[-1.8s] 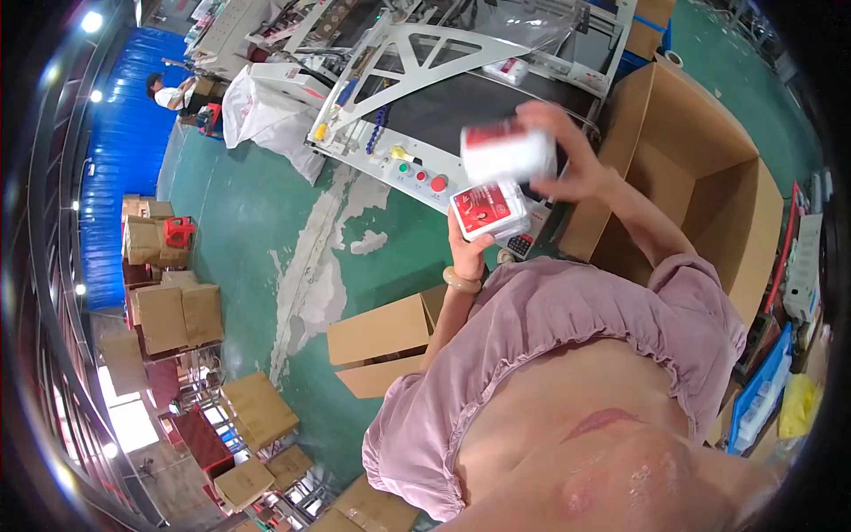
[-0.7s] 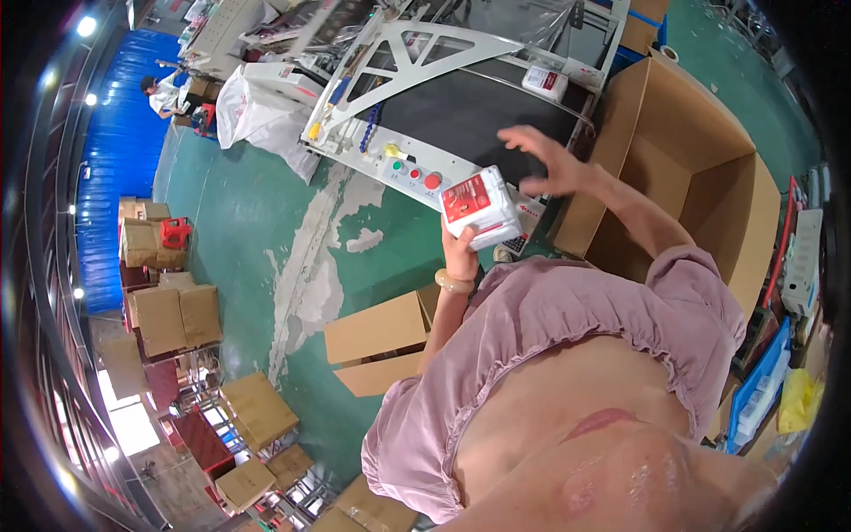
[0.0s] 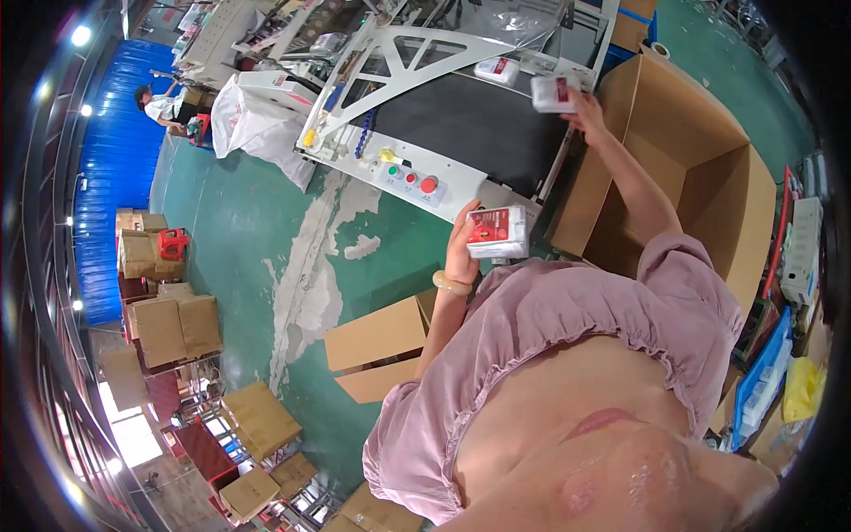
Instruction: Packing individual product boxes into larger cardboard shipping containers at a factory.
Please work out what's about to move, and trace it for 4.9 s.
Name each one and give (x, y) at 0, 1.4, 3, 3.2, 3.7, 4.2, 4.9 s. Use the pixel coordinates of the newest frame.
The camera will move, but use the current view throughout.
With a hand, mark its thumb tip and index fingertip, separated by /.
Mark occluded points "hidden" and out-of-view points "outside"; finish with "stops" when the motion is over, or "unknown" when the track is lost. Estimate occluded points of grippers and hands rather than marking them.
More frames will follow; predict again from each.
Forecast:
white product box with red label: (555, 93) (508, 76) hidden hidden hidden hidden hidden
white product box with red label: (497, 231) (504, 217) (472, 100) (472, 100) hidden hidden hidden
large empty cardboard carton: (669, 173) (669, 173) (676, 222) (715, 244) (256, 258) (133, 267) (196, 273)
left hand: (464, 219)/(474, 203) (471, 208)/(485, 199) (424, 306)/(426, 306) (391, 298)/(396, 301) (254, 221)/(252, 216) (162, 252)/(161, 245) (212, 265)/(213, 262)
right hand: (565, 89)/(566, 97) (528, 229)/(512, 192) (711, 264)/(709, 246) (688, 166)/(681, 154) (250, 171)/(242, 165) (166, 229)/(164, 228) (186, 230)/(184, 234)

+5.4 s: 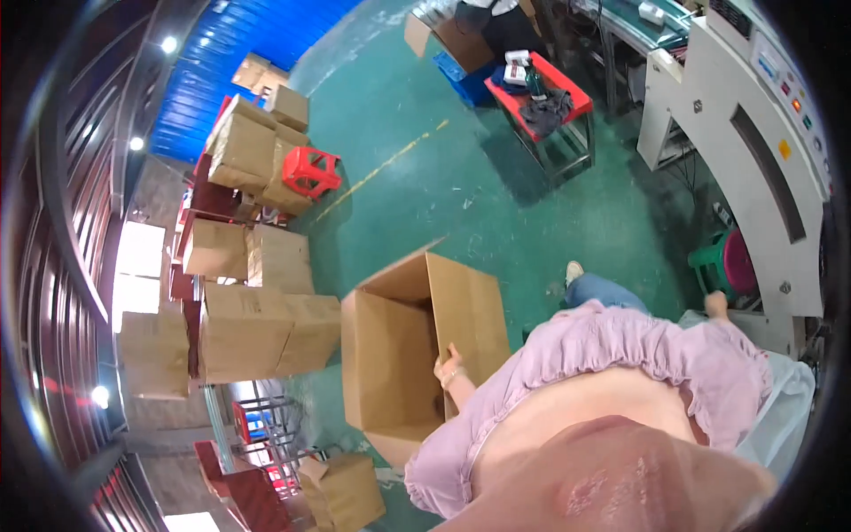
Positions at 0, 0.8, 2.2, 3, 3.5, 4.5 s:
large empty cardboard carton: (419, 352) (412, 202) stops
white product box with red label: (515, 74) (515, 74) (506, 58) (506, 89) (525, 102) (532, 77)
dark green spray bottle: (536, 84) (536, 84) (521, 80) (542, 64) stops
dark gray cloth: (547, 112) (547, 112) (547, 112) (547, 112) (539, 120) (534, 94)
left hand: (437, 355)/(440, 346) (477, 138)/(478, 137) (509, 76)/(494, 54) (511, 103)/(499, 85) (525, 118)/(516, 99) (531, 88)/(513, 64)
right hand: (693, 288)/(692, 283) (559, 102)/(559, 95) (512, 75)/(518, 71) (554, 82)/(566, 72) (536, 111)/(538, 108) (529, 91)/(538, 96)

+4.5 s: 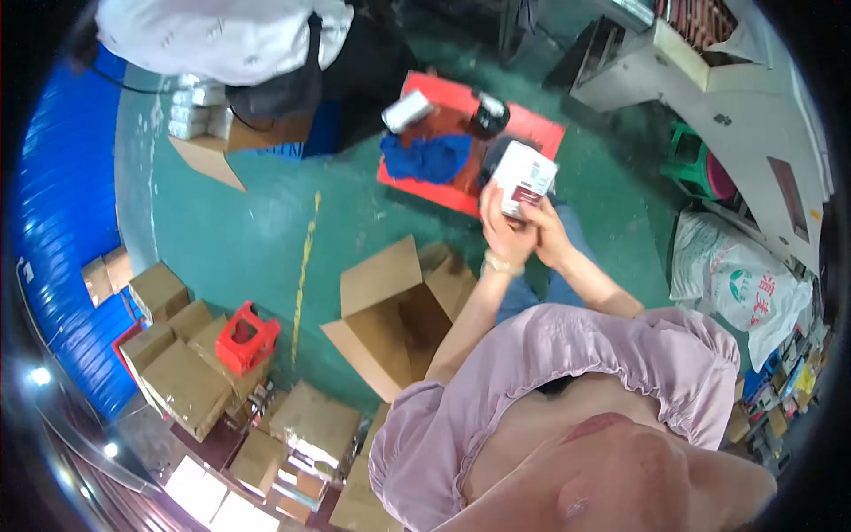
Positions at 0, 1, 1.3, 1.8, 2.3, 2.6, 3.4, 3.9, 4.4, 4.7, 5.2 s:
white product box with red label: (523, 180) outside hidden hidden hidden hidden hidden hidden hidden hidden hidden
white product box with red label: (407, 110) (428, 134) (417, 88) (413, 135) (388, 147) (378, 151) (397, 151) (429, 153) (447, 151) (447, 160) (385, 181)
left hand: (533, 204)/(490, 185) (444, 139)/(432, 124) (431, 109)/(389, 92) (441, 154)/(386, 142) (424, 160)/(370, 153) (364, 172)/(404, 141) (438, 156)/(390, 159) (439, 176)/(417, 159) (465, 180)/(399, 155) (479, 186)/(434, 152) (368, 197)/(414, 161)
right hand: (527, 205)/(527, 186) outside (607, 95)/(607, 80) (510, 117)/(510, 77) (503, 117)/(509, 77) (524, 130)/(533, 89) (522, 158)/(519, 127) (474, 126)/(456, 109) (477, 114)/(456, 133) (473, 131)/(450, 159) (505, 141)/(492, 161)

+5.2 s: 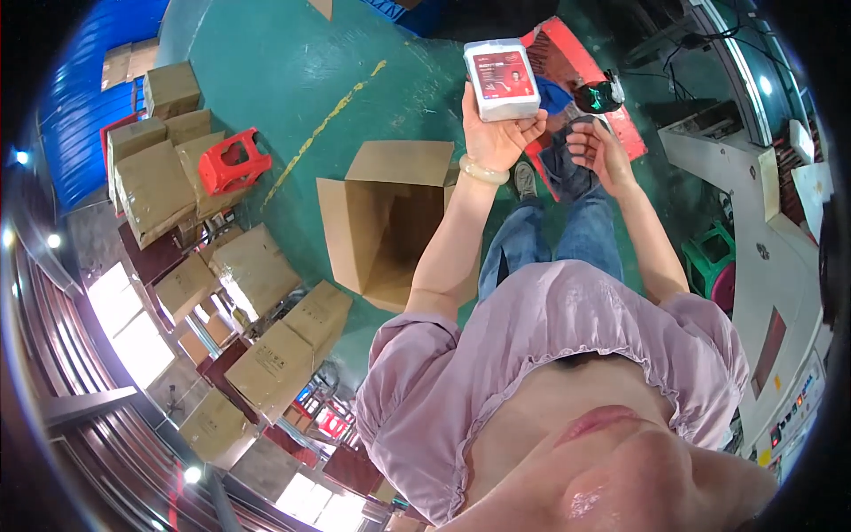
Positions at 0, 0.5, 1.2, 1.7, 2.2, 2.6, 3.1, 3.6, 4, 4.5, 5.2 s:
white product box with red label: (501, 80) (509, 73) (530, 78) (514, 81) (529, 126) (530, 134) (528, 133) (551, 167) (554, 169) (555, 163) (558, 148)
dark green spray bottle: (598, 96) (598, 96) (598, 96) (598, 96) (593, 95) (562, 157) (583, 122) (612, 99) stops
dark gray cloth: (566, 162) (566, 162) (566, 162) (566, 162) (566, 162) (566, 162) (566, 162) (566, 162) (573, 167) (576, 159) (587, 161)
left hand: (465, 85)/(524, 83) (468, 77)/(532, 78) (511, 81)/(531, 74) (513, 92)/(518, 89) (518, 125)/(524, 130) (526, 131)/(520, 134) (523, 128)/(518, 133) (549, 162)/(543, 168) (557, 163)/(549, 170) (551, 166)/(545, 172) (541, 149)/(555, 142)
right hand: (596, 121)/(573, 129) (599, 132)/(581, 137) (604, 145)/(590, 145) (599, 141)/(597, 136) (588, 108)/(596, 88) (564, 163)/(563, 145) (580, 141)/(589, 122) (607, 133)/(624, 121) (569, 162)/(568, 155) (578, 160)/(575, 155) (604, 148)/(608, 139)

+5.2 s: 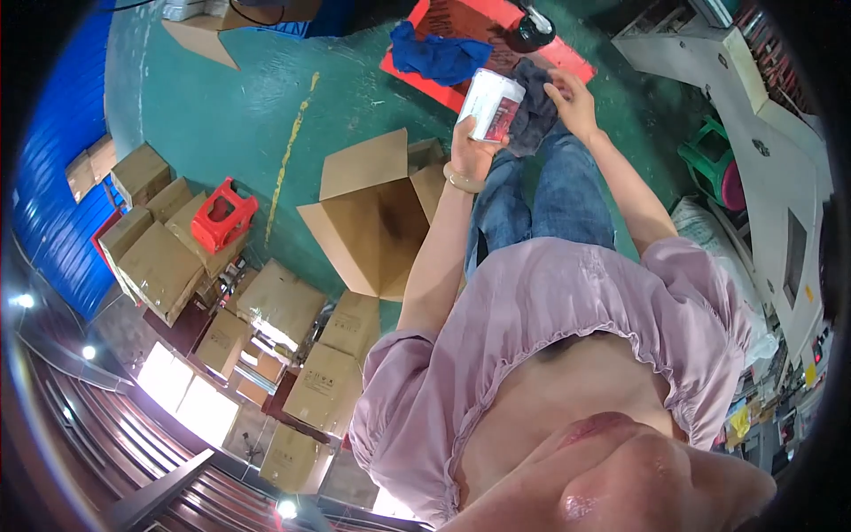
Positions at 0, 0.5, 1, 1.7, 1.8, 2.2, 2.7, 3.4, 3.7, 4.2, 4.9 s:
white product box with red label: (491, 108) (461, 96) (476, 120) (454, 124) (446, 126) (337, 134) outside outside outside outside hidden
dark gray cloth: (532, 106) (525, 118) (528, 101) (542, 107) (541, 102) (481, 127) hidden hidden hidden hidden hidden
left hand: (470, 117)/(487, 101) (419, 105)/(469, 85) (441, 115)/(468, 114) (423, 118)/(453, 113) (411, 124)/(442, 115) (343, 158)/(309, 108) (233, 129)/(227, 121) (181, 119)/(185, 115) (156, 102)/(160, 99) outside unknown
right hand: (548, 85)/(550, 73) (540, 81)/(536, 70) (541, 86)/(543, 73) (553, 97)/(559, 80) (538, 95)/(544, 76) (354, 131)/(337, 90) outside outside outside outside outside

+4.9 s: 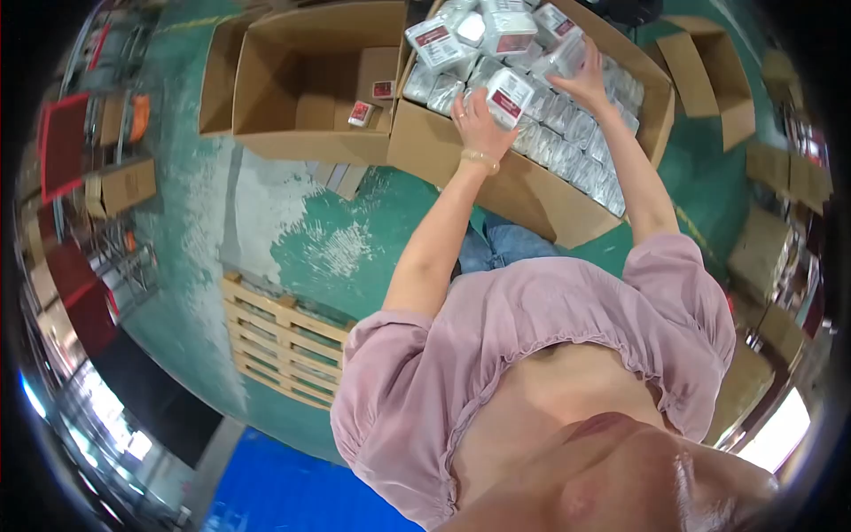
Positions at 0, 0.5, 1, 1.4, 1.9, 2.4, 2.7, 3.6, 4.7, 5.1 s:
white product box with red label: (507, 98) (513, 101) (522, 89) (545, 95) (541, 100) (542, 108) (555, 141) (596, 89) hidden hidden
white product box with red label: (564, 57) (613, 112) (629, 115) (643, 117) (638, 120) (650, 133) (585, 151) (656, 126) hidden hidden
left hand: (513, 130)/(479, 91) (495, 142)/(484, 101) (471, 95)/(504, 103) (487, 100)/(551, 118) (481, 104)/(539, 125) (485, 108)/(536, 132) (524, 117)/(542, 159) (587, 114)/(570, 69) (486, 53)/(454, 28) (437, 26)/(394, 33)
right hand: (547, 78)/(583, 39) (609, 155)/(625, 95) (652, 153)/(624, 104) (666, 133)/(624, 90) (586, 146)/(646, 97) (642, 151)/(633, 113) (581, 143)/(592, 123) (617, 138)/(649, 105) (567, 70)/(575, 50) (485, 34)/(512, 18)

